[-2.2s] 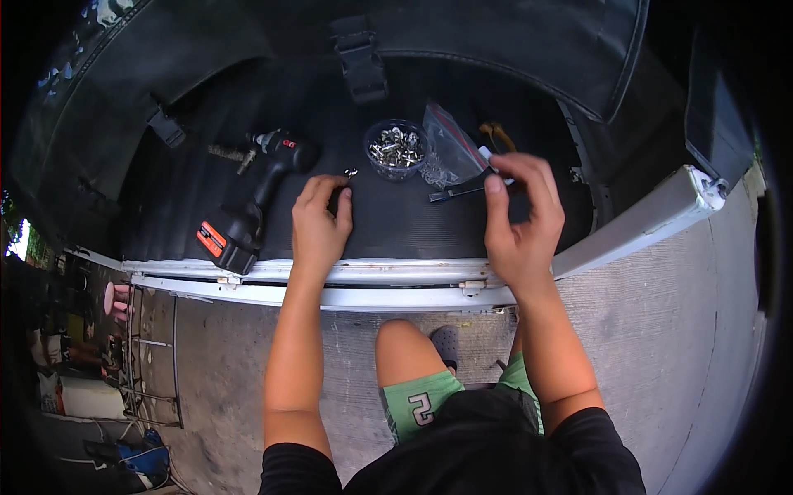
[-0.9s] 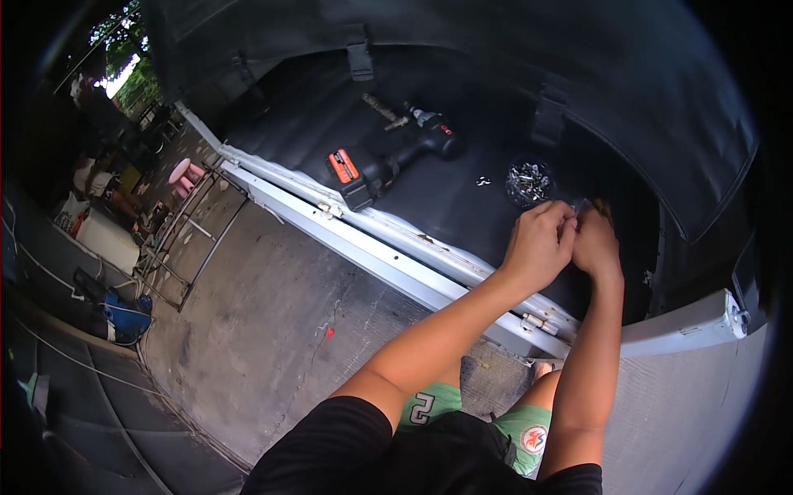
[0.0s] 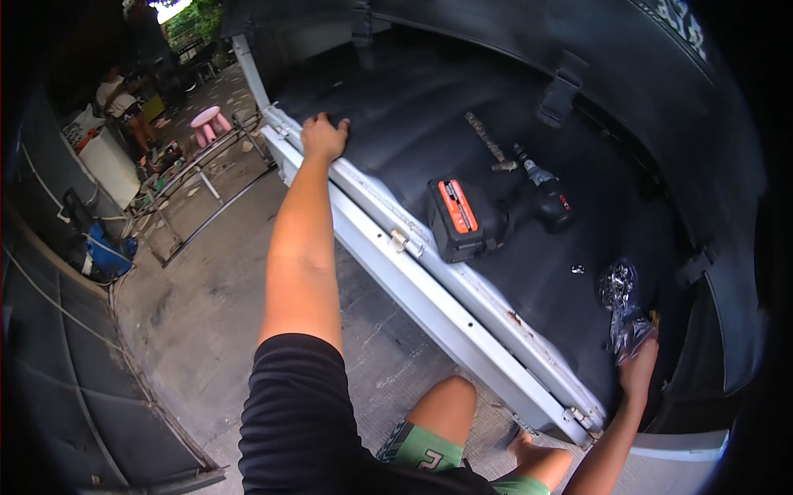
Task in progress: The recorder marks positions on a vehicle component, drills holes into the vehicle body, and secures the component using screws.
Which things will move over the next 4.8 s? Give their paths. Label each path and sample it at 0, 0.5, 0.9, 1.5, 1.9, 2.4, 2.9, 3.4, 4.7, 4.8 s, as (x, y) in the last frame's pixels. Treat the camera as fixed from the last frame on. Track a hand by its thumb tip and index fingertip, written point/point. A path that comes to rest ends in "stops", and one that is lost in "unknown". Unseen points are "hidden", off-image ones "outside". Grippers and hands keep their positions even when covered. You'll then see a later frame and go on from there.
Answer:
long screwdriver with clear dark handle: hidden hidden hidden (324, 260) (580, 229) (545, 198) (536, 144) (536, 429) (550, 472) (540, 471)
clear zip bag of screws: (629, 334) (641, 354) (637, 335) (662, 338) stops
left hand: (346, 116)/(326, 109) (325, 94)/(308, 80) (314, 94)/(303, 86) (380, 282)/(367, 280) (571, 249)/(566, 232) (536, 225)/(530, 200) (512, 215)/(490, 197) (520, 470)/(521, 456) outside outside
right hand: (631, 337)/(636, 324) (639, 364)/(654, 347) (654, 348)/(661, 340) (621, 330)/(625, 325) (537, 448)/(544, 443) (506, 494)/(510, 489) outside (539, 484)/(545, 477) outside/(525, 487) outside/(518, 488)

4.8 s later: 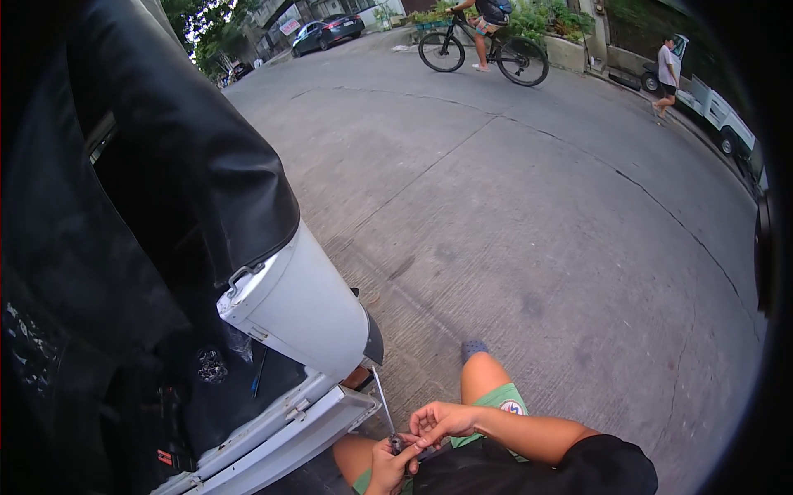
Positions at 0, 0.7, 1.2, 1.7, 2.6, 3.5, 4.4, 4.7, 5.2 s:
long screwdriver with clear dark handle: (389, 421) (423, 389) (399, 437) (396, 441) (404, 425) (390, 399) (384, 399) (367, 379) (348, 374)
small silver metal clip: hidden (386, 424) (338, 418) (333, 424) (311, 388) (280, 360) (270, 360) (247, 339) (232, 325)
left hand: (419, 441)/(421, 438) (386, 425)/(385, 419) (334, 416)/(333, 410) (331, 421)/(326, 417) (320, 395)/(313, 384) (298, 362)/(283, 349) (285, 363)/(276, 349) (269, 342)/(263, 323) (253, 324)/(252, 321)
right hand: (420, 439)/(414, 436) (419, 410)/(407, 409) (429, 458)/(406, 433) (438, 458)/(404, 432) (443, 450)/(428, 425) (435, 429)/(420, 404) (437, 432)/(426, 405) (421, 418)/(403, 395) (405, 414)/(373, 397)

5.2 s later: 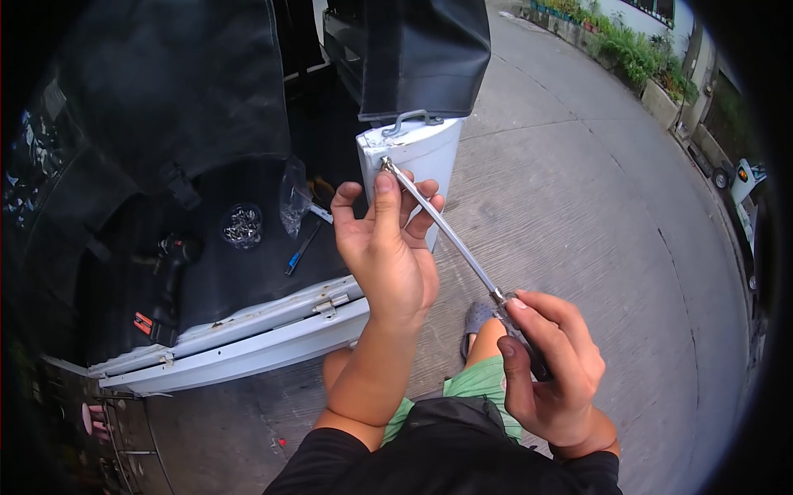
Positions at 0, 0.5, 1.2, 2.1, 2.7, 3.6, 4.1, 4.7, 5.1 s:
black cordless drill with orange battery: (167, 287) (167, 287) (167, 287) (167, 287) (167, 287) (167, 287) (167, 287) (170, 279) (182, 398)
long screwdriver with clear dark handle: (478, 272) (490, 272) (497, 271) (481, 293) (485, 280) (443, 337) (259, 290) (248, 265) (248, 265)
small silver metal clip: (387, 165) (405, 166) (435, 165) (394, 162) (389, 158) (258, 262) (236, 266) (213, 270) (213, 270)
left hand: (382, 180)/(368, 180) (444, 200)/(409, 157) (457, 175)/(427, 168) (403, 166)/(396, 164) (391, 161)/(384, 155) (255, 265)/(250, 264) (214, 263)/(209, 263) (184, 286)/(167, 287) (200, 380)/(186, 383)
right hand: (511, 333)/(514, 302) (538, 334)/(525, 307) (543, 361)/(559, 317) (521, 366)/(522, 321) (524, 346)/(525, 310) (482, 381)/(475, 350) (314, 325)/(285, 300) (321, 360)/(307, 343) (369, 415)/(357, 392)

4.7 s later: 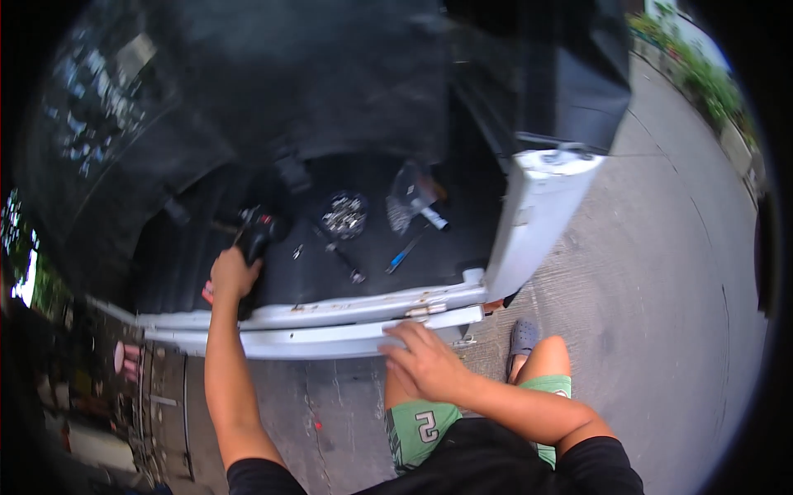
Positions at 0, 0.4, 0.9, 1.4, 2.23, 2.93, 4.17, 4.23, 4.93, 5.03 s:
black cordless drill with orange battery: (245, 254) (237, 375) (455, 418) (539, 407) (610, 389) (571, 393) (587, 390) (590, 390) stops
left hand: (259, 263)/(239, 260) (259, 360)/(243, 360) (459, 422)/(449, 409) (503, 352)/(530, 369) (555, 269)/(610, 327) (516, 220)/(486, 219) (537, 215)/(500, 215) (531, 215)/(497, 214) (523, 229)/(504, 200) (529, 233)/(504, 203)
right hand: (397, 364)/(387, 345) (430, 425)/(424, 401) (454, 433)/(459, 397) (514, 424)/(523, 392) (548, 388)/(578, 338) (551, 395)/(578, 328) (556, 396)/(582, 328) (557, 396)/(583, 328) (566, 397)/(596, 340) (566, 391)/(596, 335)

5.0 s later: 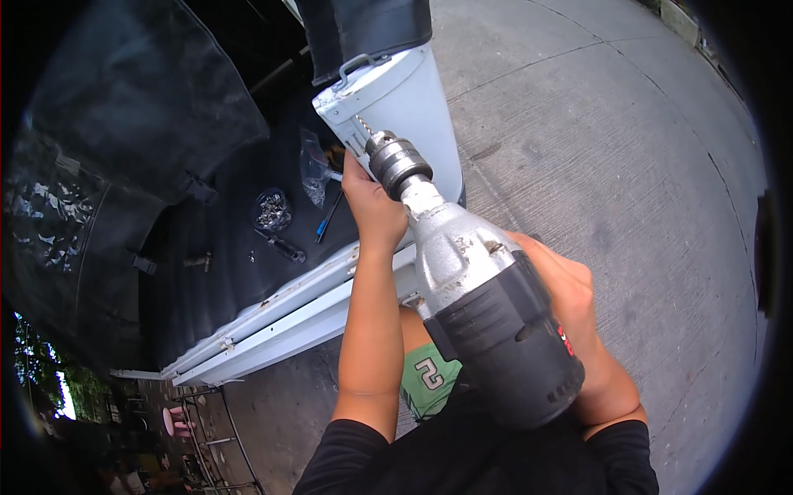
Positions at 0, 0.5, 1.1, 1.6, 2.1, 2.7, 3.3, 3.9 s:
black cordless drill with orange battery: (486, 299) (463, 282) (440, 291) (449, 303) (322, 366) (215, 308) (207, 298) (207, 298)
long screwdriver with clear dark handle: (280, 244) (280, 244) (280, 244) (280, 244) (280, 244) (267, 240) (303, 261) (332, 276)
small silver metal clip: (252, 256) (252, 256) (252, 256) (252, 256) (252, 256) (252, 256) (256, 254) (287, 272)
left hand: (417, 155)/(380, 139) (415, 143)/(382, 146) (412, 143)/(388, 162) (414, 151)/(382, 149) (407, 363)/(389, 337) (232, 342)/(216, 322) (263, 256)/(257, 258) (296, 273)/(292, 277)
right hand: (482, 303)/(487, 230) (465, 298)/(468, 221) (453, 311)/(454, 227) (455, 317)/(459, 229) (356, 389)/(319, 320) (293, 268)/(285, 251) (353, 278)/(336, 262) (395, 286)/(374, 273)

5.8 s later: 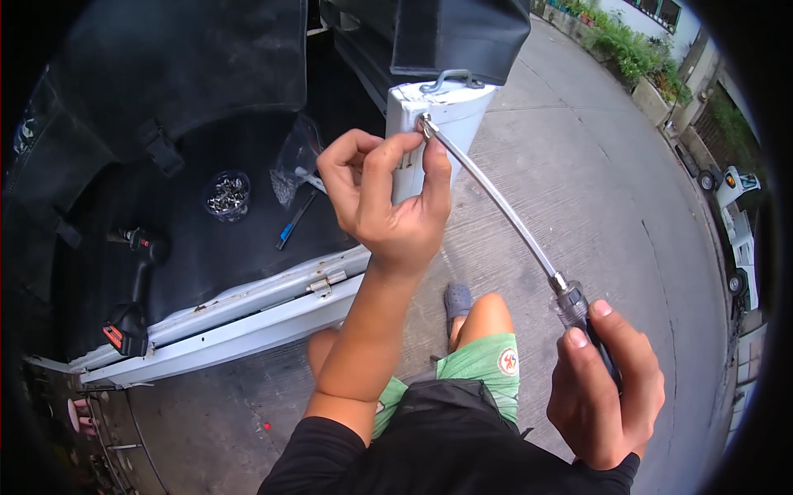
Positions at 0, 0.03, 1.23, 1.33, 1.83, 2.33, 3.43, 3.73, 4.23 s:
long screwdriver with clear dark handle: (535, 247) (536, 250) (547, 258) (557, 259) (552, 258) (551, 264) (242, 250) (229, 240) (228, 247)
small silver metal clip: (425, 126) (426, 128) (505, 134) (500, 129) (485, 120) (453, 113) (211, 242) (204, 248) (190, 256)
left hand: (446, 142)/(415, 133) (448, 145)/(414, 135) (498, 150)/(464, 143) (493, 145)/(454, 151) (491, 140)/(450, 134) (450, 126)/(441, 123) (215, 247)/(214, 241) (203, 246)/(197, 238) (147, 293)/(131, 295)
right hand: (586, 340)/(581, 333) (582, 341)/(575, 335) (581, 354)/(590, 310) (604, 344)/(597, 309) (593, 346)/(611, 284) (590, 332)/(600, 301) (281, 253)/(274, 236) (264, 266)/(243, 244) (322, 370)/(309, 354)

